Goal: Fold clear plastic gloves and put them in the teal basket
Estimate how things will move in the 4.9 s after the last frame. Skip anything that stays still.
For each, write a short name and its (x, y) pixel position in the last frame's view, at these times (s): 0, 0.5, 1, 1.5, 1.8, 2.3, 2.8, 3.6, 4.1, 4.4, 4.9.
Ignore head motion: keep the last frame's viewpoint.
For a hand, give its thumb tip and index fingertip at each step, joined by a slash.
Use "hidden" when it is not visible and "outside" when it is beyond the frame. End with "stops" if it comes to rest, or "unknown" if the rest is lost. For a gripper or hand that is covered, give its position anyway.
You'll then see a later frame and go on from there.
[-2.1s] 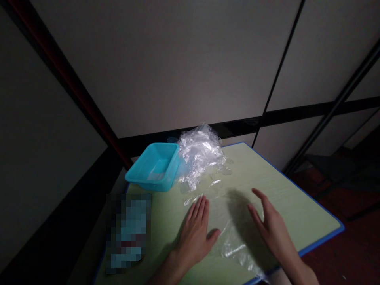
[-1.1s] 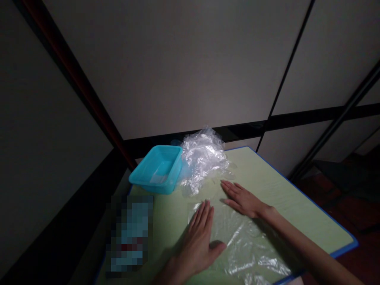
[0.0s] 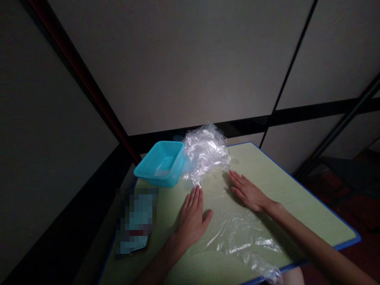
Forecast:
clear plastic glove: (233, 226) (238, 221) (236, 222) (236, 218) (237, 217) (236, 218) (241, 221) (241, 219) (239, 214) stops
left hand: (211, 211)/(203, 190) (246, 221)/(239, 197) (216, 222)/(209, 198) (251, 226)/(243, 199) (234, 228)/(230, 204) (214, 233)/(215, 206) (217, 244)/(226, 221) outside/(264, 245) (258, 284)/(266, 244) (258, 281)/(267, 244) (259, 284)/(268, 242)

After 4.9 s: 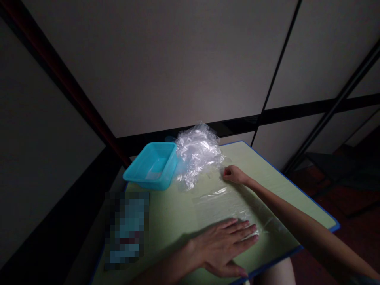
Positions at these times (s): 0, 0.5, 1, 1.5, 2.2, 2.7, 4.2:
clear plastic glove: (232, 212) (235, 221) (234, 222) (234, 221) (242, 234) (247, 236) (234, 235)
left hand: (253, 281)/(261, 238) (208, 201)/(210, 188) (230, 218)/(226, 195) (210, 223)/(211, 199) (235, 277)/(241, 242) outside/(253, 263) (222, 242)/(231, 213)
right hand: (220, 175)/(221, 175) (238, 191)/(233, 187) (228, 216)/(222, 194) (228, 220)/(224, 195) (226, 201)/(216, 191) (235, 202)/(226, 194) (246, 231)/(233, 205)

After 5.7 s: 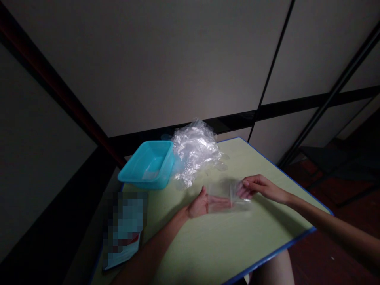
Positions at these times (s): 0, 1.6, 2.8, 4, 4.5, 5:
left hand: (210, 184)/(231, 204) (214, 186)/(216, 177) (220, 228)/(226, 202) (202, 198)/(205, 192) (210, 186)/(210, 183) (224, 195)/(225, 191)
right hand: (243, 183)/(240, 193) (248, 196)/(246, 180) (242, 224)/(236, 196) (209, 177)/(211, 178) (214, 170)/(215, 173) (212, 172)/(214, 176)

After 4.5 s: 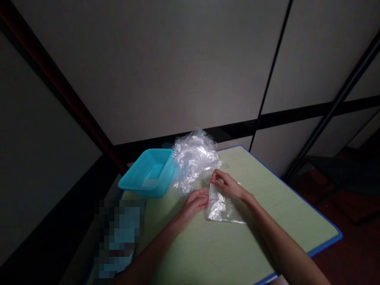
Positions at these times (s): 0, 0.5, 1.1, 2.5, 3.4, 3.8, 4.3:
left hand: (207, 196)/(208, 193) (222, 207)/(223, 202) (220, 208)/(221, 202) (221, 244)/(223, 214) (220, 250)/(228, 222) (212, 231)/(219, 219) (207, 219)/(213, 222)
right hand: (212, 180)/(213, 183) (210, 182)/(211, 186) (211, 185)/(211, 188) (234, 242)/(228, 207) (252, 235)/(247, 231) (253, 223)/(254, 229) (251, 221)/(243, 221)

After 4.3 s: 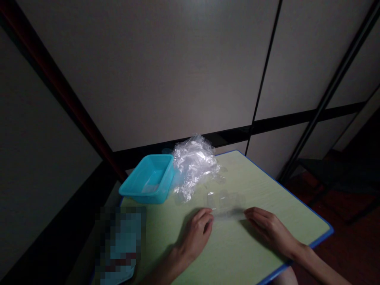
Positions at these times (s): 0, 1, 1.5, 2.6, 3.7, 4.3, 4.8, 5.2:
clear plastic glove: (227, 207) (225, 224) (219, 226) (225, 222) (223, 221) (221, 221) (219, 220) (218, 209)
left hand: (209, 222)/(216, 224) (222, 192)/(223, 183) (212, 241)/(208, 206) (202, 218)/(205, 210) (205, 215)/(207, 212) (202, 213)/(204, 212) (202, 212)/(203, 211) (202, 207)/(200, 207)
right hand: (252, 221)/(244, 222) (256, 217)/(257, 221) (222, 219)/(218, 197) (258, 223)/(255, 226) (254, 231)/(244, 231) (245, 222)/(238, 221) (244, 220)/(235, 219) (233, 203)/(237, 211)

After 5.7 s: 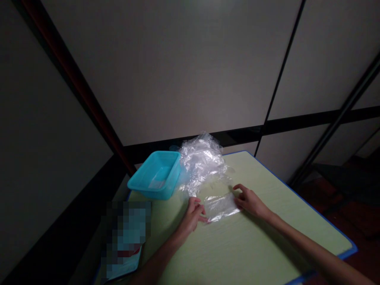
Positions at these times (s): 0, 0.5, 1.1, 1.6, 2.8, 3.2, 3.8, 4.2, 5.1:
clear plastic glove: (220, 207) (220, 206) (220, 205) (220, 204) (218, 205) (223, 206) (222, 205) (222, 205) (226, 220)
left hand: (205, 205)/(200, 203) (206, 207)/(199, 203) (200, 197)/(202, 192) (203, 196)/(207, 189) (204, 196)/(207, 190) (232, 210)/(231, 192) (232, 219)/(219, 196) (226, 218)/(216, 195) (218, 235)/(227, 214)
right hand: (237, 199)/(233, 192) (238, 199)/(234, 191) (238, 199)/(234, 193) (239, 200)/(234, 195) (226, 208)/(226, 190) (229, 206)/(226, 191) (230, 206)/(227, 190) (230, 206)/(227, 190) (257, 231)/(245, 230)

